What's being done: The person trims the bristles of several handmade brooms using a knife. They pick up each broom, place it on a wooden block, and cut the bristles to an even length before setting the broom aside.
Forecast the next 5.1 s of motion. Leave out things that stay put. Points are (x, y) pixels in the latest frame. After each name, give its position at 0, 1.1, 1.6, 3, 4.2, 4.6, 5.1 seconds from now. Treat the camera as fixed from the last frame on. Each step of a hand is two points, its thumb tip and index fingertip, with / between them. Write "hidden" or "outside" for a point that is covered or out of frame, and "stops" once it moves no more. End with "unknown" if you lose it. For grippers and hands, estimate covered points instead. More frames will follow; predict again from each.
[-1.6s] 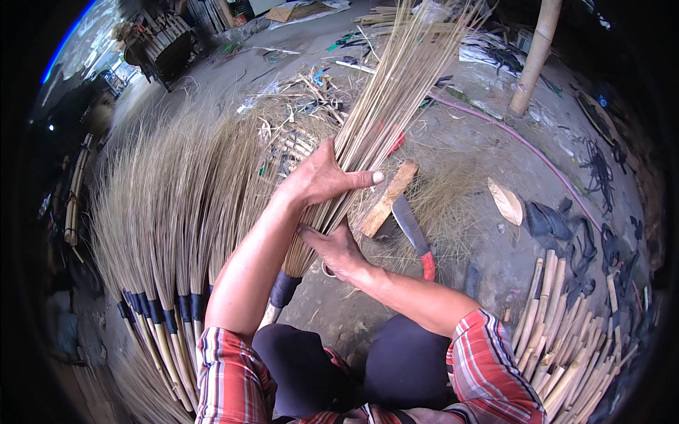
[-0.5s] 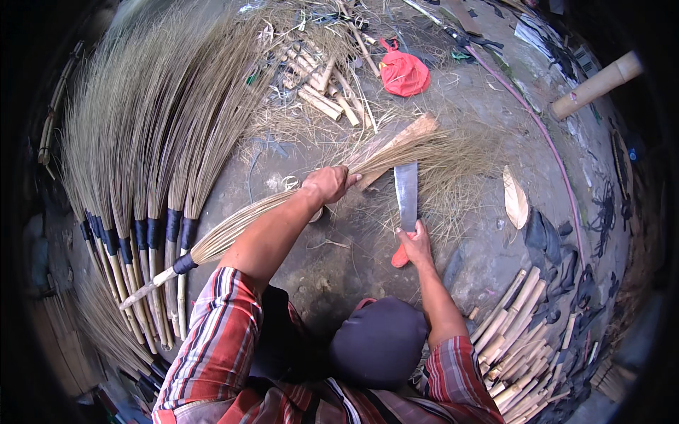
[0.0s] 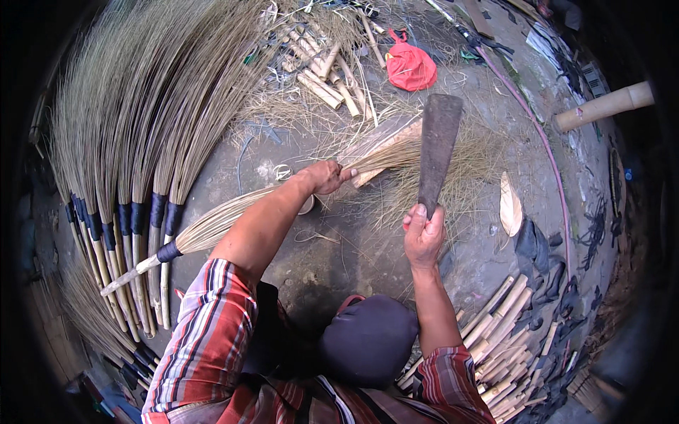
grass broom with bamboo handle: (255, 207) (264, 206) (264, 207) (257, 207) (104, 206) (74, 361) (97, 328)
large knife with red handle: (434, 170) (389, 164) (398, 158) (391, 163) (405, 206) stops
left hand: (357, 171)/(335, 181) (358, 177)/(340, 177) (358, 177)/(341, 177) (356, 180)/(340, 173) (112, 283)/(103, 271) (108, 372)/(103, 384) (188, 239)/(173, 235)
right hand: (415, 209)/(415, 210) (395, 189)/(399, 194) (401, 187)/(402, 193) (395, 192)/(402, 192) (477, 125)/(467, 118) (429, 117)/(428, 111) (486, 200)/(493, 188)

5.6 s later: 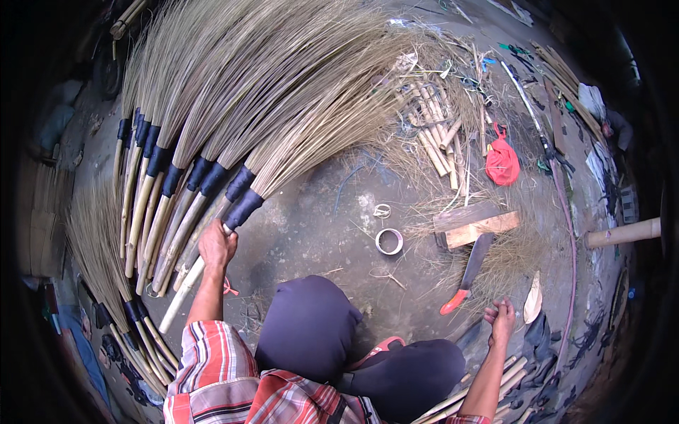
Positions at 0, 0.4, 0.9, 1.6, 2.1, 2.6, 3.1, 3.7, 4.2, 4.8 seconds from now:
grass broom with bamboo handle: (297, 154) (235, 59) (475, 180) (387, 219) (357, 222) (348, 224) (351, 224) stops
large knife with red handle: (470, 275) (470, 275) (470, 275) (470, 275) (460, 276) (486, 270) (485, 238) (491, 236) (477, 238) (501, 236)
left hand: (228, 235)/(218, 227) (153, 205)/(139, 172) (476, 238)/(453, 163) (438, 243)/(432, 229) (450, 237)/(432, 229) (449, 235)/(422, 235) (447, 236)/(424, 235) stops
right hand: (503, 303)/(505, 297) (472, 226)/(465, 211) (476, 200)/(470, 182) (523, 214)/(512, 202) (444, 293)/(455, 292) (469, 299)/(467, 301) (476, 266)/(476, 271) (476, 262)/(475, 266) (475, 258)/(475, 262) (479, 262)/(477, 265)

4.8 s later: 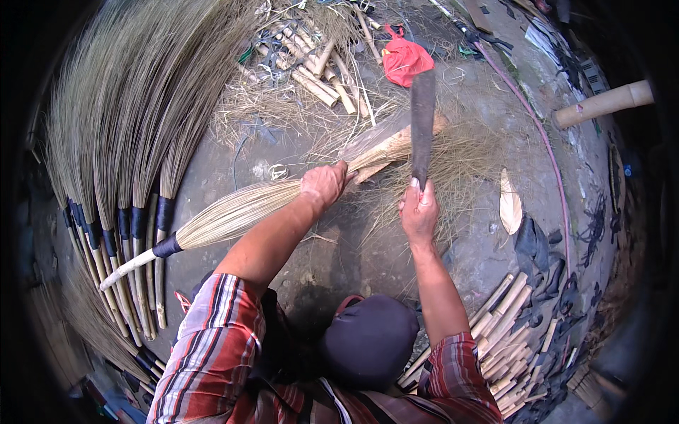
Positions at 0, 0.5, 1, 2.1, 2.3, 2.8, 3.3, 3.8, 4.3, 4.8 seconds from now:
grass broom with bamboo handle: (253, 205) (253, 203) (236, 216) (59, 334) hidden hidden hidden hidden hidden hidden
grass broom with bamboo handle: hidden hidden hidden hidden (127, 175) (127, 175) (127, 175) (127, 175) (117, 172) (103, 173)
large knife with red handle: (421, 146) (390, 162) (381, 226) (381, 226) (393, 207) (389, 246) (388, 260) (399, 245) (382, 247) (382, 247)
wooden chopping block: (394, 145) (394, 145) (394, 145) (394, 145) (394, 145) (402, 136) (299, 110) (254, 137) stops
left hand: (355, 175)/(338, 173) (356, 171)/(338, 171) (317, 151)/(293, 73) (93, 315)/(80, 322) (182, 208)/(169, 196) (377, 175)/(365, 142) (279, 158)/(263, 142) (235, 163)/(220, 154) (128, 225)/(111, 226) (116, 228)/(107, 225)
right hand: (406, 185)/(407, 189) (392, 193)/(398, 196) (375, 152)/(372, 136) (418, 184)/(438, 185) (391, 218)/(410, 213) (381, 264)/(389, 261) (385, 281)/(391, 283) (410, 265)/(423, 256) (413, 227)/(425, 210) (408, 203)/(417, 195)

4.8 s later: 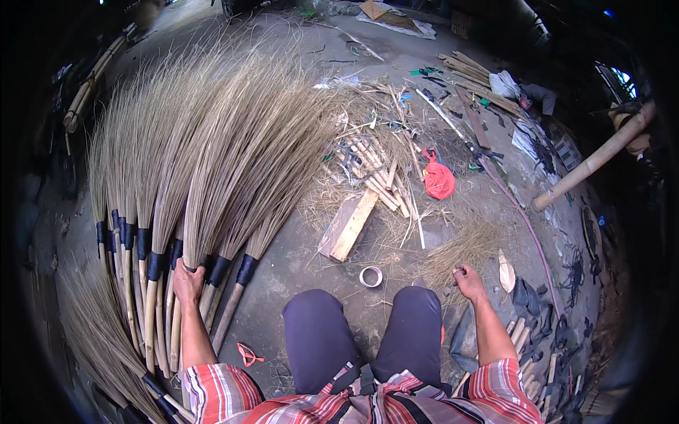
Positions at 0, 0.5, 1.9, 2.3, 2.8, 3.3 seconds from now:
grass broom with bamboo handle: (202, 212) (320, 215) (281, 281) (274, 292) stops
large knife with red handle: (428, 306) (428, 306) (429, 302) (428, 306) (384, 221) (364, 209)
left hand: (199, 268)/(186, 262) (294, 280)/(296, 274) (333, 247)/(317, 251) (332, 255)/(317, 260) (334, 250)/(320, 262) (335, 253)/(323, 261)
right hand: (453, 272)/(455, 268) (353, 242)/(332, 216) (422, 311)/(433, 303) (427, 321)/(431, 318) (391, 256)/(390, 257) (373, 240)/(374, 244)

